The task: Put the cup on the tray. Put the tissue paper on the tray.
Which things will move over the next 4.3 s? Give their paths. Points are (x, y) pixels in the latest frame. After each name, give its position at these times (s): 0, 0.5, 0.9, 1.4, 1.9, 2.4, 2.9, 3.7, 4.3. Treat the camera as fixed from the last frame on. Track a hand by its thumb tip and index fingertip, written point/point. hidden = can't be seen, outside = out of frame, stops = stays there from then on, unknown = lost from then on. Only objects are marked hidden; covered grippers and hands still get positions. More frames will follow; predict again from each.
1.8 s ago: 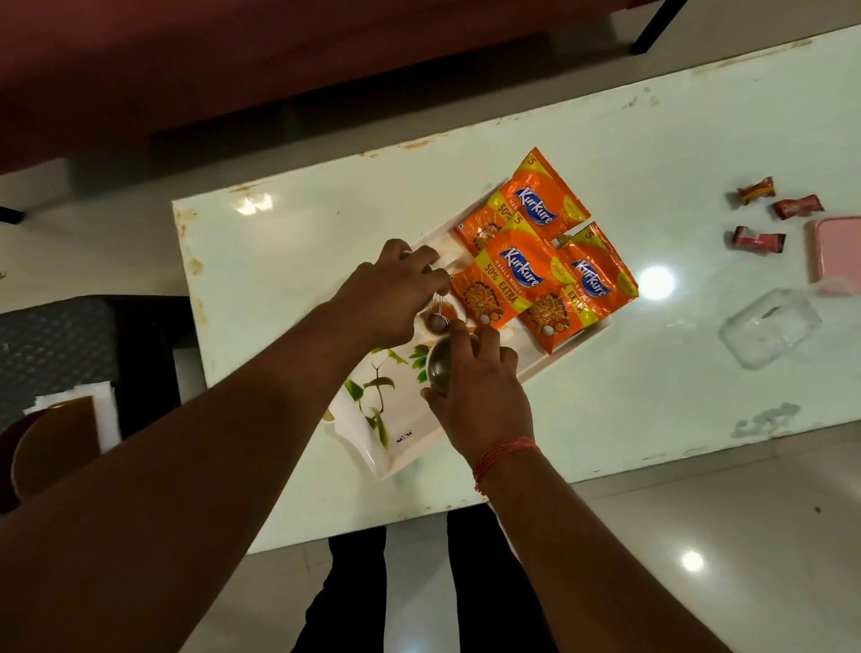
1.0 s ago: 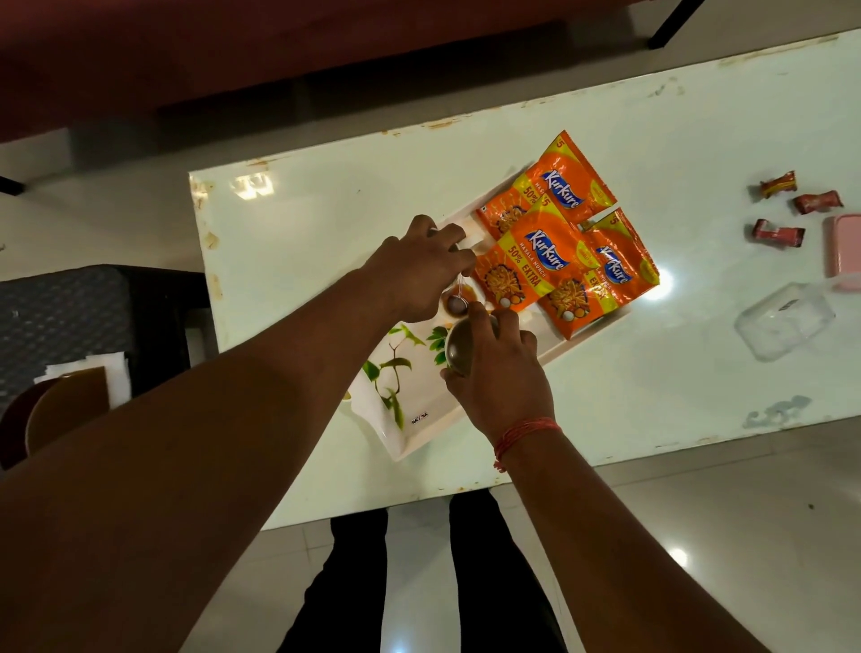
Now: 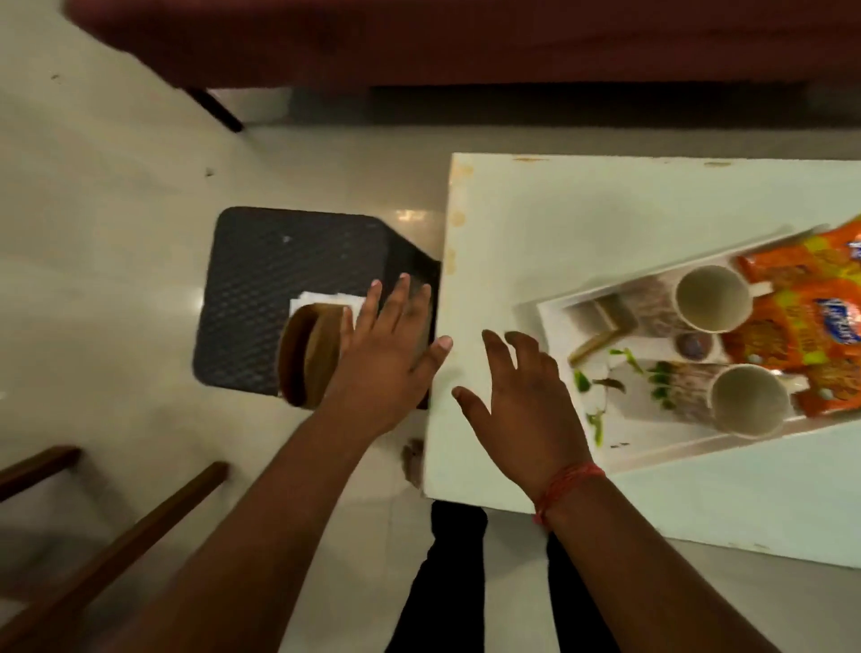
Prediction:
brown wooden napkin holder: (309, 354) (316, 353) (330, 350) (538, 385) (616, 369) (611, 369) (619, 378) stops
stack of white tissue paper: (327, 303) (327, 303) (327, 303) (327, 303) (327, 303) (327, 303) (327, 303) (343, 345) (374, 407)
left hand: (445, 335)/(422, 282) (245, 324)/(282, 320) (259, 328)/(304, 324) (506, 375)/(522, 362) (618, 367)/(640, 365) (591, 365)/(623, 367) (365, 367)/(368, 359) (330, 377)/(324, 360) (359, 405)/(378, 404)
right hand: (458, 384)/(491, 328) (282, 381)/(312, 331) (297, 382)/(326, 330) (530, 432)/(517, 389) (610, 403)/(623, 368) (617, 408)/(650, 349) (439, 418)/(452, 371) (359, 365)/(370, 366) (390, 429)/(379, 402)

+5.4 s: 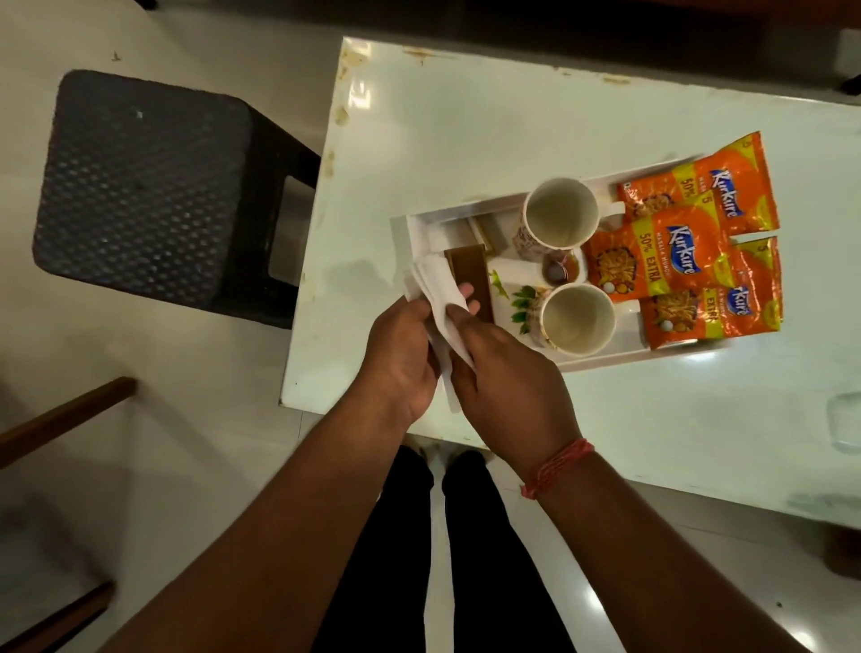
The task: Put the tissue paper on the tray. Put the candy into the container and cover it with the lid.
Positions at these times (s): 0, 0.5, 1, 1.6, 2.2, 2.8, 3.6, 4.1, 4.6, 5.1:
stack of white tissue paper: (439, 303) (426, 302) (421, 313) (465, 305) (471, 310) (467, 299) (495, 300) stops
white serving tray: (568, 273) (568, 273) (568, 273) (568, 273) (568, 273) (568, 273) (568, 275) (563, 276) (564, 275) (597, 267)
left hand: (439, 304)/(452, 284) (411, 280)/(440, 282) (417, 282)/(416, 266) (458, 248)/(456, 222) (463, 245)/(474, 222) (448, 231)/(435, 216) (451, 274)/(408, 262) (421, 260)/(403, 272) (406, 262)/(408, 283) (435, 219)/(445, 251)
right hand: (449, 350)/(444, 300) (447, 357)/(444, 300) (482, 300)/(488, 279) (469, 346)/(466, 347) (480, 345)/(477, 344) (503, 377)/(502, 376) (676, 287)/(723, 241) (820, 180)/(769, 227) (817, 166)/(731, 222) outside/(768, 234)

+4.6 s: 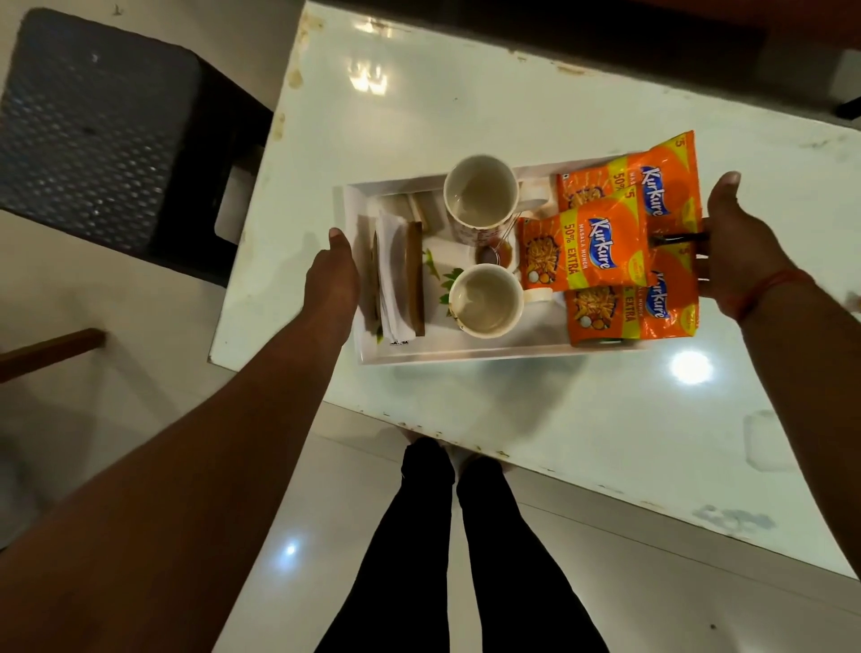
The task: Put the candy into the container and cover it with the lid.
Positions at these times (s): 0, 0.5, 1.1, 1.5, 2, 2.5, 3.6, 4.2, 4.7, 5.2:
white serving tray: (498, 263) (530, 256) (575, 254) (574, 257) stops
red wrapped candy: (849, 357) (849, 357) (849, 357) (849, 357) (849, 357) (849, 357) outside outside stops
yellow-brown wrapped candy: outside outside outside outside outside outside outside outside (860, 322) outside
left hand: (329, 229)/(341, 253) (360, 188)/(379, 225) (421, 150)/(435, 193) (418, 156)/(423, 194) (602, 242)/(584, 178) (832, 374)/(825, 293) outside (854, 442)/(847, 395) (859, 397)/(846, 344) outside
right hand: (728, 167)/(654, 222) (781, 192)/(691, 238) (851, 236)/(745, 267) (848, 238)/(748, 268) (716, 290)/(793, 259) (817, 368)/outside outside outside outside outside

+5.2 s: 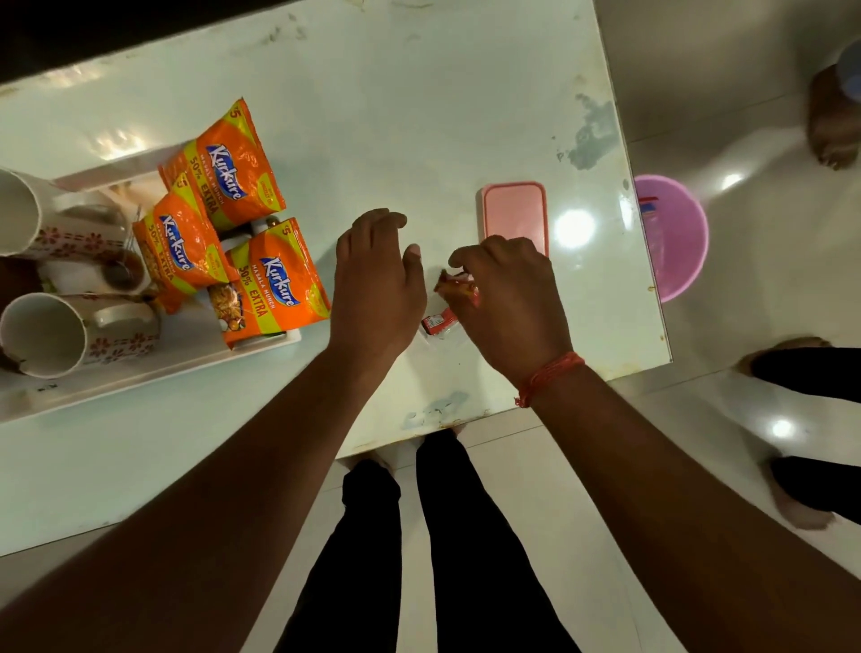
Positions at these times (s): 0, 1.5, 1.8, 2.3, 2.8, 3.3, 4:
clear plastic container: (447, 314) (447, 314) (459, 319) (461, 320) (461, 320) (459, 303) (387, 221)
pink plastic lid: (514, 218) (467, 302) (467, 306) (469, 307) (467, 307) (460, 292) (376, 210)
left hand: (410, 247)/(400, 221) (452, 263)/(457, 247) (453, 263)/(455, 251) (451, 262)/(456, 251) (449, 273)/(459, 253) (426, 279)/(440, 257) (357, 236)/(336, 187)
right hand: (447, 282)/(456, 263) (490, 319)/(494, 314) (503, 314)/(515, 301) (508, 307)/(517, 298) (493, 303)/(499, 288) (485, 306)/(510, 269) (425, 229)/(402, 187)

